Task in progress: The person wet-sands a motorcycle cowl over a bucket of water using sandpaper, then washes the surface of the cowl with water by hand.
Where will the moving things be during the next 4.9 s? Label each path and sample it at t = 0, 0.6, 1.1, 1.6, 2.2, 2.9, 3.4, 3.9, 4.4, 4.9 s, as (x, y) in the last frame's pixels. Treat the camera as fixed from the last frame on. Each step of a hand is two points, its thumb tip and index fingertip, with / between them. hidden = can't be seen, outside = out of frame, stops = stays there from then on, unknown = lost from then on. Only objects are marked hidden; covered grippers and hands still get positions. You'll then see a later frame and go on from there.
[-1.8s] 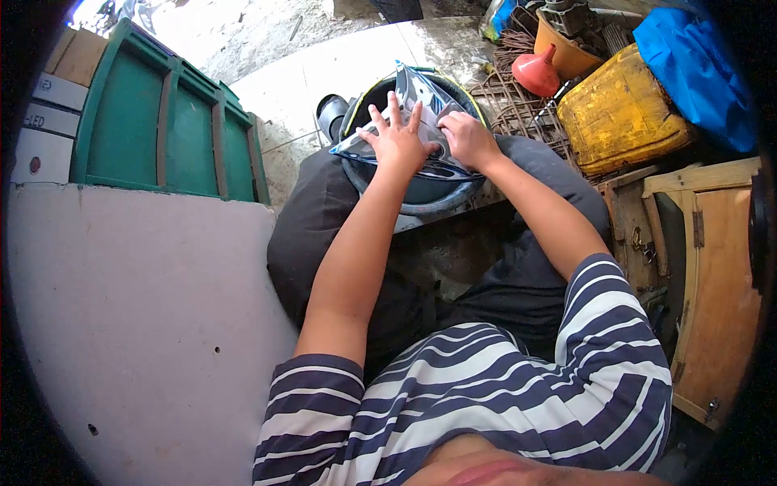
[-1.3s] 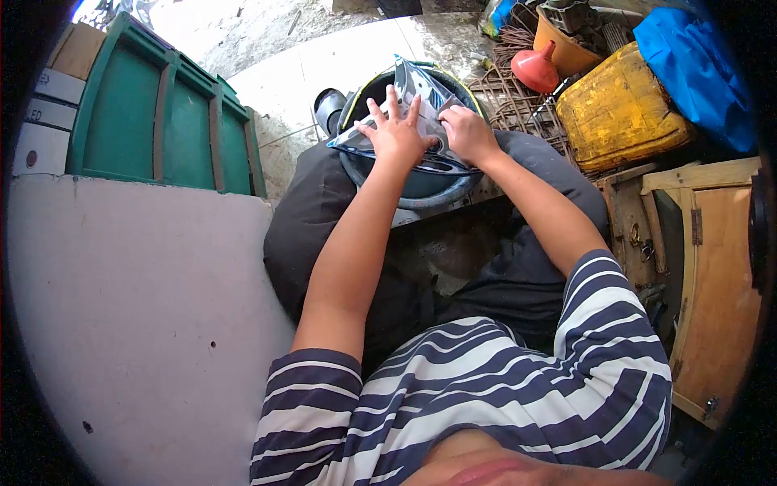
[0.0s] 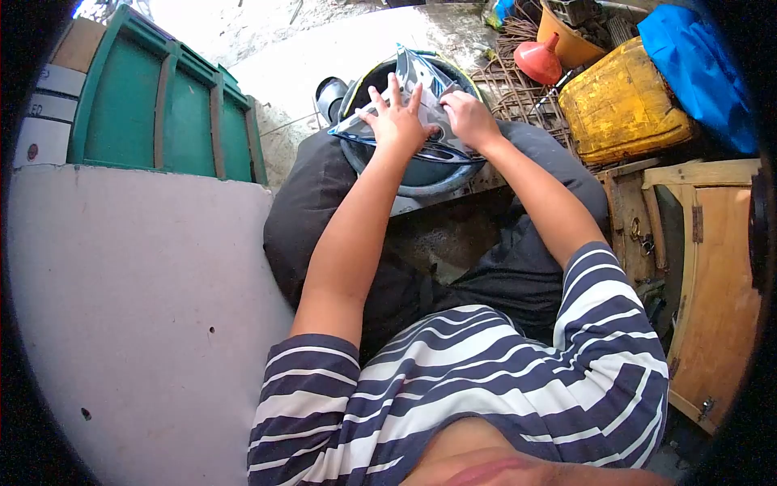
piece of dark sandpaper: (447, 95) (445, 101) (441, 105) stops

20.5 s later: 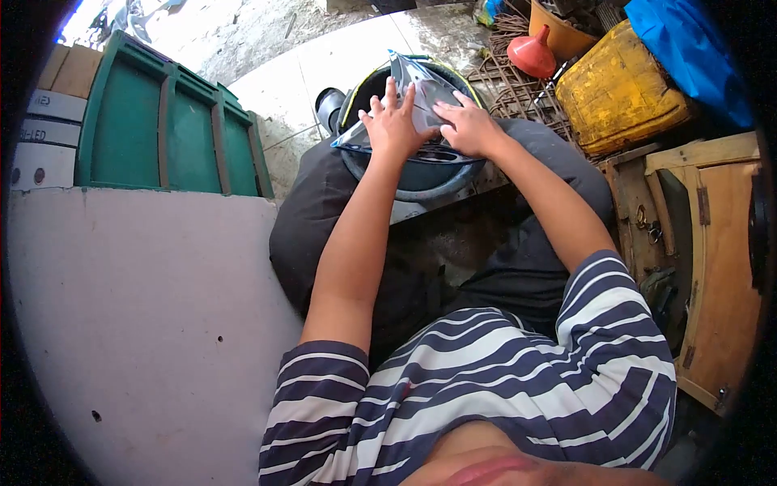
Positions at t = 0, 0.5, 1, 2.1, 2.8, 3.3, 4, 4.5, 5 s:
grey and blue motorcycle cowl: (420, 113) (418, 114) (417, 113) (412, 118) (411, 117) (412, 120) (432, 134) (484, 218) (484, 218)
piece of dark sandpaper: (444, 102) (440, 98) (433, 97) (439, 102) (418, 79) (451, 110) (466, 97) (464, 126) (447, 138)
left hand: (434, 133)/(411, 85) (431, 138)/(407, 82) (432, 136)/(399, 76) (423, 147)/(396, 80) (420, 148)/(390, 78) (422, 148)/(392, 77) (421, 153)/(393, 92) (442, 166)/(407, 136) (439, 143)/(426, 122)
right hand: (444, 128)/(435, 106) (445, 136)/(433, 105) (439, 135)/(425, 100) (445, 131)/(432, 107) (421, 104)/(411, 85) (449, 131)/(446, 115) (476, 84)/(469, 82) (494, 105)/(480, 83) (471, 132)/(459, 115)

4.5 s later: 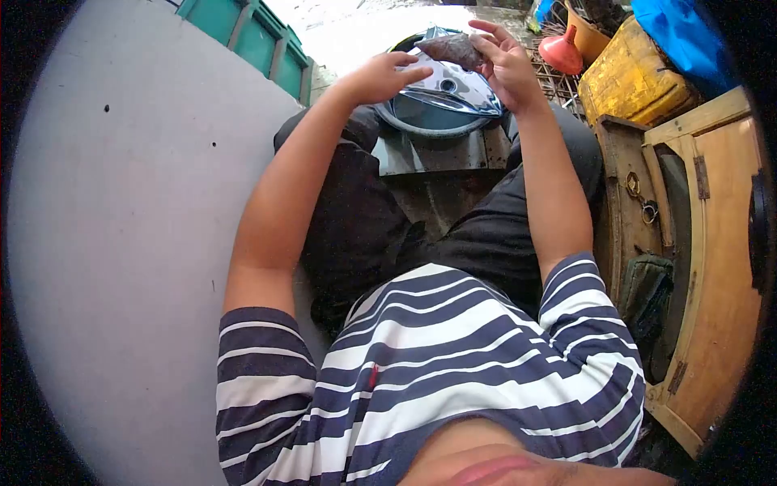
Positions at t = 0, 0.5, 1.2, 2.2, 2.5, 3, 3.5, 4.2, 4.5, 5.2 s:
grey and blue motorcycle cowl: (439, 83) (439, 83) (426, 81) (438, 58) (410, 38) (423, 71) (431, 73) stops
piece of dark sandpaper: (450, 50) (438, 59) (470, 22) (484, 51) (477, 57) (477, 71) (464, 79) (456, 104) (458, 106) (462, 100)
left hand: (431, 79)/(414, 64) (426, 56)/(425, 47) (429, 45)/(422, 30) (415, 68)/(412, 39) (400, 54)/(413, 24) (413, 96)/(426, 68) (422, 99)/(440, 67) stops
right hand: (474, 36)/(467, 22) (458, 59)/(452, 47) (492, 21)/outside (484, 49)/(477, 30) (489, 60)/(473, 39) (477, 72)/(466, 50) (473, 79)/(475, 79) (460, 97)/(459, 99) (459, 107)/(461, 109) (462, 90)/(465, 93)

